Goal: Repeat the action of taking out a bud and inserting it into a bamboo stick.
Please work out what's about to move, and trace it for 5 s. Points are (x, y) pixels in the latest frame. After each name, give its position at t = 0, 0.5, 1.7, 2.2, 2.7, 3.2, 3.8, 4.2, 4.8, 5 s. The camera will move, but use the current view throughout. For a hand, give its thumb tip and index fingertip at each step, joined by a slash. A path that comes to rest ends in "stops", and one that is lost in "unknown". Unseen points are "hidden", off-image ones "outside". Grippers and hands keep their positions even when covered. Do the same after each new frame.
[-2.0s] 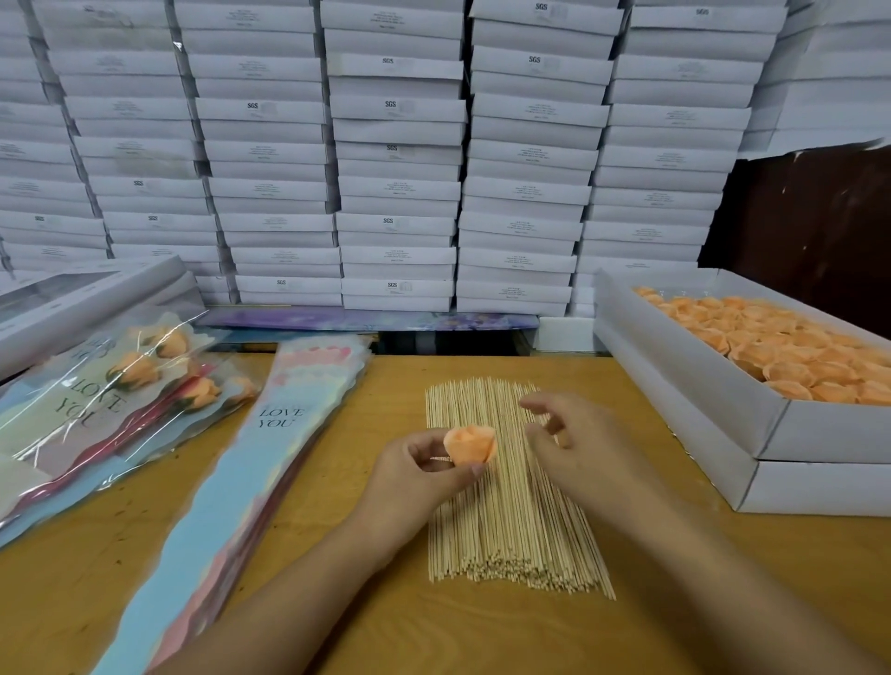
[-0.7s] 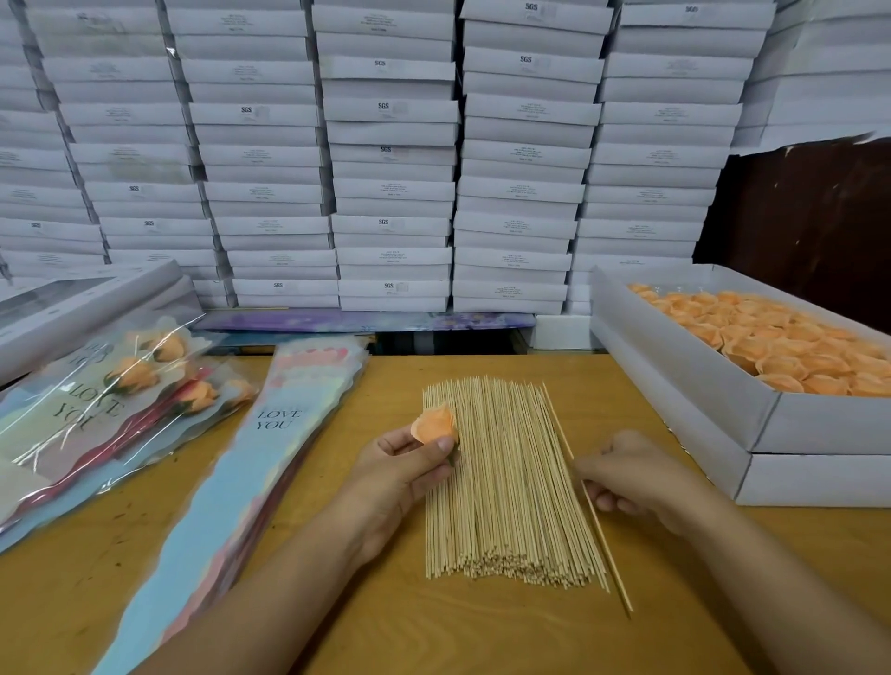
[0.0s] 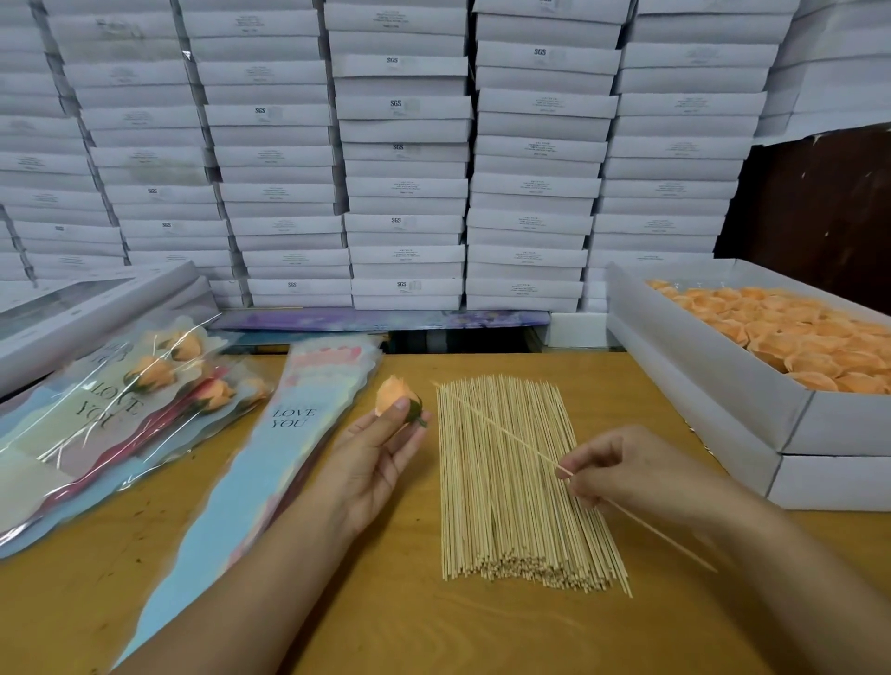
orange rose bud: (397, 398) (386, 394) (382, 393) (384, 394) (382, 394) (377, 393) (380, 395) (381, 395) (399, 390) (403, 382)
thin bamboo stick: (560, 468) (559, 470) (548, 476) (551, 464) (551, 463) (552, 457) (553, 460) (556, 463) (530, 519) (502, 520)
left hand: (409, 411)/(419, 405) (398, 402)/(404, 395) (396, 398)/(399, 390) (397, 402)/(401, 394) (395, 401)/(399, 394) (391, 399)/(397, 389) (392, 401)/(396, 392) (395, 401)/(396, 391) (409, 396)/(416, 393) (409, 392)/(417, 390)
right hand: (570, 486)/(551, 484) (565, 483)/(556, 490) (542, 484)/(550, 486) (545, 461)/(547, 482) (546, 454)/(546, 476) (543, 457)/(547, 471) (544, 452)/(543, 468) (549, 449)/(555, 475) (534, 538)/(535, 550) (515, 565)/(509, 560)

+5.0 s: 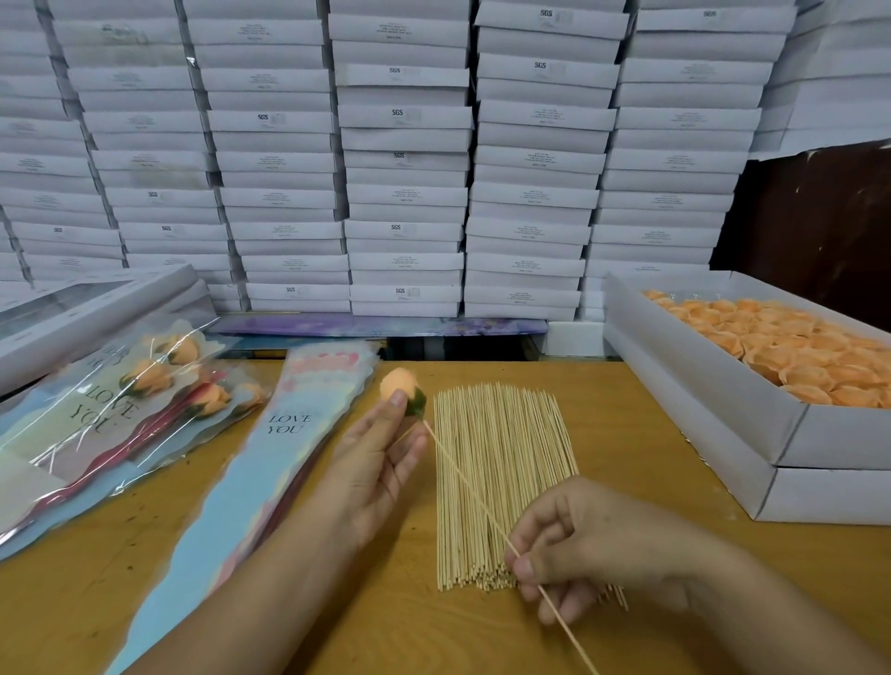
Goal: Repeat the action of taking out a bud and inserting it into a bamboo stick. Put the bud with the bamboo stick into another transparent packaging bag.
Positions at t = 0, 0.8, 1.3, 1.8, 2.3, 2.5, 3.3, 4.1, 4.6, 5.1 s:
orange rose bud: (401, 390) (581, 312) (571, 306) (569, 303) (561, 301) (553, 296) (502, 318) (509, 314) (526, 301) (533, 304)
thin bamboo stick: (498, 530) (561, 462) (559, 462) (556, 463) (556, 470) (552, 473) (540, 490) (546, 489) (546, 482) (554, 475)
blue LOVE YOU transparent packaging bag: (241, 491) (241, 491) (251, 493) (247, 496) (310, 495) (417, 521) (486, 560) (481, 601) (479, 601) (478, 608)
left hand: (407, 399)/(415, 398) (302, 377)/(297, 361) (282, 444)/(247, 471) (258, 452)/(238, 437) (327, 394)/(328, 374) (416, 421)/(411, 384) (466, 458)/(471, 436) (483, 462)/(487, 472) (485, 485)/(489, 481) (486, 494)/(483, 481)
right hand: (511, 576)/(505, 570) (550, 463)/(542, 436) (547, 463)/(540, 435) (546, 464)/(539, 435) (539, 466)/(532, 439) (541, 462)/(522, 433) (527, 489)/(506, 464) (530, 481)/(517, 457) (533, 476)/(521, 449) (541, 471)/(530, 441)

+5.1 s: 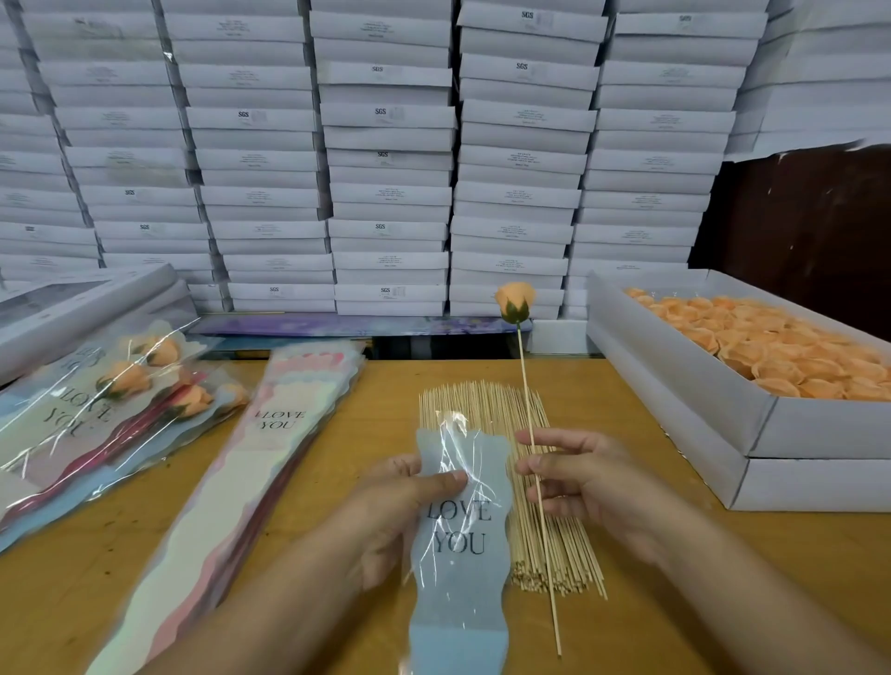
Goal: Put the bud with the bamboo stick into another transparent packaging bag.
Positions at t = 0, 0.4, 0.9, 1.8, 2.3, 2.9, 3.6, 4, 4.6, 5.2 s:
orange rose bud: (515, 302) (506, 311) (498, 305) (542, 206) (561, 195) (505, 256) (526, 278) (502, 314) (506, 358) (495, 389)
thin bamboo stick: (536, 470) (532, 483) (526, 483) (525, 344) (531, 339) (487, 394) (496, 429) (467, 483) (476, 515) (468, 543)
blue LOVE YOU transparent packaging bag: (461, 601) (467, 611) (456, 615) (448, 626) (447, 629) (454, 624) (455, 629) (444, 624) (456, 621) (456, 617)
left hand: (469, 490)/(467, 478) (473, 487)/(467, 486) (469, 478)/(471, 471) (476, 496)/(456, 472) (476, 500)/(462, 479) (473, 486)/(458, 468) (486, 506)/(478, 483) (475, 489)/(466, 465) (487, 499)/(476, 474) (483, 496)/(475, 472)
right hand: (523, 466)/(513, 437) (518, 473)/(507, 451) (511, 477)/(502, 451) (519, 335)/(520, 324) (527, 325)/(528, 314) (477, 390)/(481, 381) (505, 347)/(502, 351) (474, 394)/(474, 398) (487, 394)/(486, 403) (500, 366)/(496, 359)

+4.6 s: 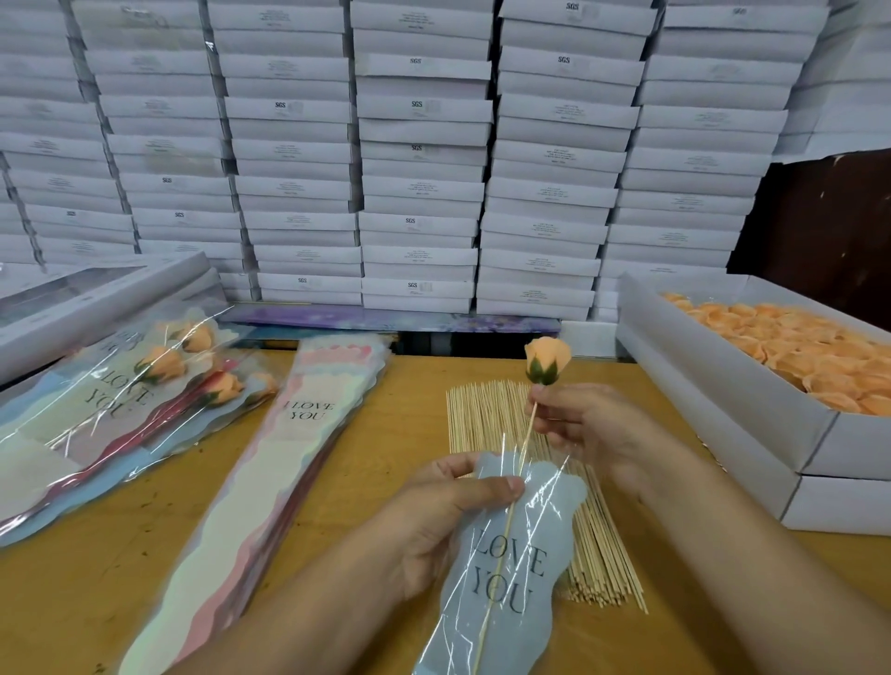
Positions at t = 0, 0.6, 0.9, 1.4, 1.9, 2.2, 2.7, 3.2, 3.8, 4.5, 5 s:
orange rose bud: (546, 359) (532, 391) (518, 417) (502, 438) (493, 456) (489, 479) (470, 478) (510, 442) (538, 420) (540, 412) (540, 381)
thin bamboo stick: (510, 518) (502, 546) (492, 567) (484, 579) (468, 597) (454, 607) (463, 610) (519, 578) (524, 557) (532, 544) (527, 509)
blue LOVE YOU transparent packaging bag: (491, 626) (491, 622) (482, 622) (478, 618) (471, 625) (464, 623) (472, 610) (526, 579) (537, 550) (532, 543) (525, 513)
left hand: (527, 503)/(510, 477) (523, 500)/(510, 474) (516, 494)/(504, 468) (507, 491)/(501, 477) (497, 461)/(503, 470) (498, 466)/(492, 457) (482, 449)/(465, 434) (496, 443)/(486, 440) (541, 528)/(524, 522) (551, 539)/(552, 534) (537, 525)/(540, 514)
right hand: (524, 395)/(523, 404) (540, 367)/(534, 359) (530, 389)/(510, 396) (510, 422)/(497, 417) (499, 412)/(485, 448) (494, 413)/(484, 456) (508, 419)/(509, 415) (503, 449)/(502, 442) (524, 428)/(521, 426) (531, 426)/(549, 415) (530, 446)/(530, 437)

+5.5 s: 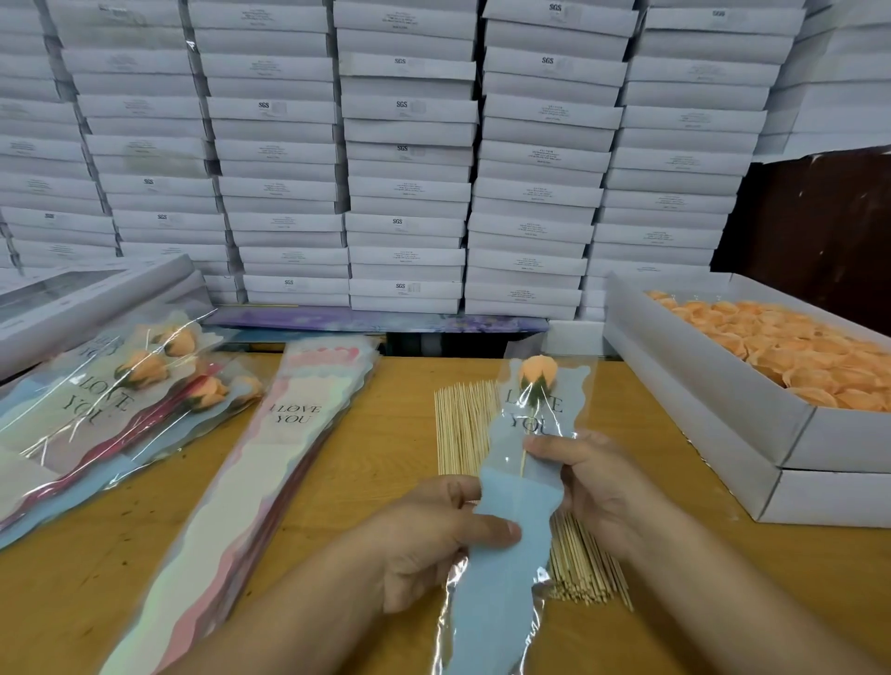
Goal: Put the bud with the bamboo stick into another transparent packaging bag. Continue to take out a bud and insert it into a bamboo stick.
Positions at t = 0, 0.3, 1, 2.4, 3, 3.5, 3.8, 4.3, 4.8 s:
orange rose bud: (537, 376) (493, 324) (234, 326) (261, 368) stops
thin bamboo stick: (519, 504) (462, 437) hidden hidden hidden hidden hidden hidden hidden
blue LOVE YOU transparent packaging bag: (512, 508) (450, 480) (107, 455) (120, 482) (129, 476) stops
orange rose bud: hidden hidden hidden hidden hidden hidden hidden (747, 330) (505, 466)
left hand: (520, 540)/(528, 515) (466, 472)/(475, 451) (160, 429)/(140, 397) (286, 397)/(262, 376) (431, 445)/(444, 441) (412, 442)/(431, 440) (412, 446)/(431, 442) (422, 449)/(435, 440) (494, 494)/(489, 452)
right hand: (518, 442)/(513, 432) (534, 409)/(515, 417) (544, 418)/(528, 417) (563, 413)/(548, 410) (679, 339)/(665, 327) (787, 404)/(776, 394) (796, 393)/(781, 409) (734, 322)/(733, 321) (492, 453)/(486, 463)

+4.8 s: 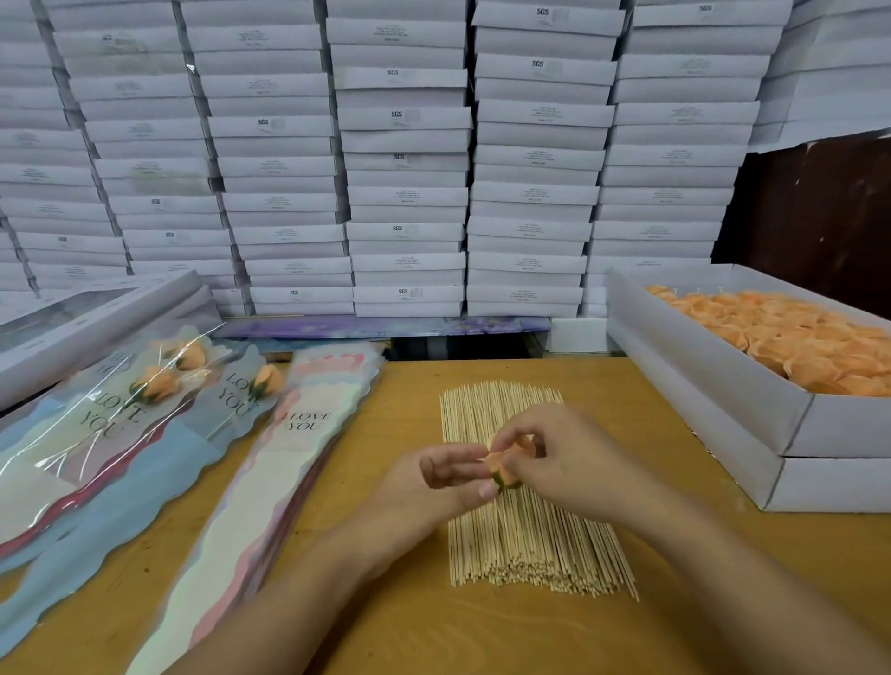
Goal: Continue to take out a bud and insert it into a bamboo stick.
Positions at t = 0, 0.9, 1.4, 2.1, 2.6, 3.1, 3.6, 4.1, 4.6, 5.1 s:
orange rose bud: (508, 463) (438, 431) (444, 435) (407, 416) (364, 398) stops
thin bamboo stick: hidden hidden (584, 482) (573, 434) (575, 470) (565, 475) stops
left hand: (498, 491)/(493, 451) (455, 448)/(455, 442) (459, 454)/(460, 450) (420, 429)/(433, 426) (377, 404)/(391, 400) stops
right hand: (495, 451)/(489, 461) (544, 467)/(581, 492) (564, 473)/(580, 485) (570, 444)/(563, 441) (586, 473)/(569, 470) (585, 478)/(569, 477) (584, 478)/(567, 477) (586, 480)/(583, 490) (584, 482)/(571, 483) (582, 483)/(566, 478)

